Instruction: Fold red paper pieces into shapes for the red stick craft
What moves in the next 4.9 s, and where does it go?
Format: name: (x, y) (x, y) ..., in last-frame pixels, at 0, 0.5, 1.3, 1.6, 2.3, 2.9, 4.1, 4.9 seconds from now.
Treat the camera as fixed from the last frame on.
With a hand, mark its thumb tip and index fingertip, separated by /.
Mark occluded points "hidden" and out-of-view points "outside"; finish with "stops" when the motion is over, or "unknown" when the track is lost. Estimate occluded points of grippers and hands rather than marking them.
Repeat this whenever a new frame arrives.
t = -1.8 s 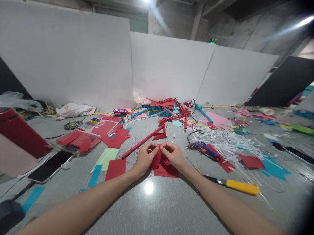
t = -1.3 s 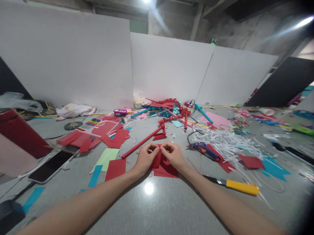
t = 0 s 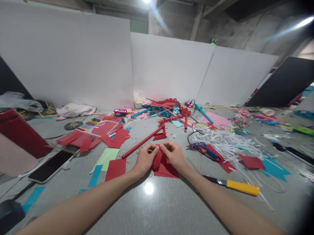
small red paper piece: (157, 159) (157, 157) (157, 155) (158, 154) (164, 143) (163, 144) (162, 147) (161, 148)
left hand: (159, 147)/(160, 150) (158, 146)/(159, 149) (159, 146)/(160, 148) (159, 147)/(160, 150) (164, 151)/(158, 147) (161, 148)/(158, 149) (160, 146)/(156, 150) (163, 148)/(162, 146)
right hand: (161, 145)/(161, 148) (160, 146)/(161, 149) (161, 146)/(158, 144) (161, 146)/(160, 147) (173, 137)/(171, 139) (173, 138)/(171, 140) (169, 139)/(170, 146) (166, 142)/(168, 148)

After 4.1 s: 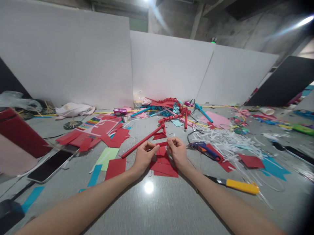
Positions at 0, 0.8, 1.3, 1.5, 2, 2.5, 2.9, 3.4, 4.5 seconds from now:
small red paper piece: (161, 146) (161, 147) (161, 147) (161, 146) (161, 144) (161, 142) (161, 148) (158, 140) (158, 140)
left hand: (159, 146)/(156, 149) (162, 147)/(162, 146) (161, 147)/(162, 150) (160, 146)/(162, 150) (159, 145)/(159, 151) (155, 143)/(155, 146) (151, 143)/(152, 141) (150, 146)/(152, 143) (151, 146)/(152, 144)
right hand: (169, 139)/(170, 146) (165, 141)/(168, 147) (161, 143)/(163, 149) (165, 140)/(164, 149) (168, 138)/(166, 147) (168, 138)/(165, 142) (169, 139)/(168, 138) (167, 142)/(164, 139) (159, 148)/(161, 146)

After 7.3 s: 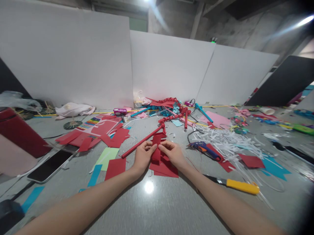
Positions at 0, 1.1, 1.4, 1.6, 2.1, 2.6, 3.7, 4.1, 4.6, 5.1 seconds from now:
small red paper piece: (156, 149) (166, 142) (158, 148) (157, 146) stops
left hand: (158, 145)/(155, 147) (155, 146)/(157, 144) (151, 141)/(155, 139) (154, 143)/(153, 136) (154, 143)/(154, 139) (154, 143)/(154, 138) (155, 143)/(156, 148) (153, 143)/(154, 139) (154, 144)/(155, 141) (159, 145)/(157, 142)
right hand: (159, 146)/(159, 148) (170, 138)/(168, 140) (160, 144)/(158, 145) (162, 143)/(160, 142) (166, 140)/(165, 137) (163, 143)/(162, 137) (163, 141)/(165, 147) (165, 141)/(163, 145) (160, 149)/(159, 140) (161, 145)/(161, 141)

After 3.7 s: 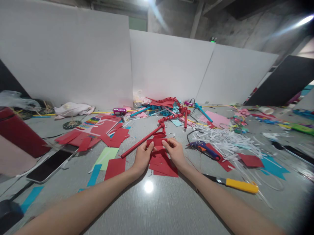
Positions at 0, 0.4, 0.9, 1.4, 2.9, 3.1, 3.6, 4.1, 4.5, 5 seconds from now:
left hand: (154, 143)/(156, 148) (153, 142)/(154, 139) (153, 143)/(154, 140) (159, 145)/(157, 142) (159, 145)/(156, 143) (160, 146)/(158, 144) (158, 144)/(157, 144) (158, 144)/(157, 144) (157, 144)/(157, 148) (158, 145)/(157, 148)
right hand: (163, 141)/(164, 146) (165, 140)/(163, 144) (159, 148)/(159, 140) (161, 145)/(160, 140) (161, 144)/(161, 143) (161, 143)/(161, 144) (163, 142)/(161, 144) (163, 142)/(162, 144) (163, 141)/(161, 144) (166, 139)/(165, 144)

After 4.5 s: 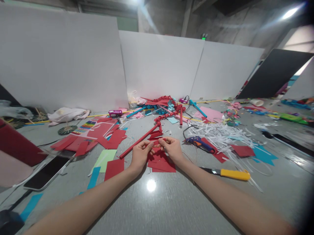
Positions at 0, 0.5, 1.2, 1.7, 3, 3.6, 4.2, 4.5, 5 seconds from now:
small red paper piece: (156, 144) (157, 142) (159, 141) (161, 139) (159, 147) (159, 148) (160, 143) (161, 140) (160, 143)
left hand: (154, 143)/(154, 146) (154, 143)/(154, 147) (156, 143)/(155, 149) (157, 145)/(155, 150) (159, 146)/(160, 154) stops
right hand: (159, 139)/(158, 142) (162, 137)/(162, 142) (166, 134)/(162, 143) (156, 143)/(158, 148) (158, 140)/(159, 143) (159, 140)/(160, 146) (164, 136)/(163, 142) (157, 142)/(159, 147) (163, 136)/(163, 144)

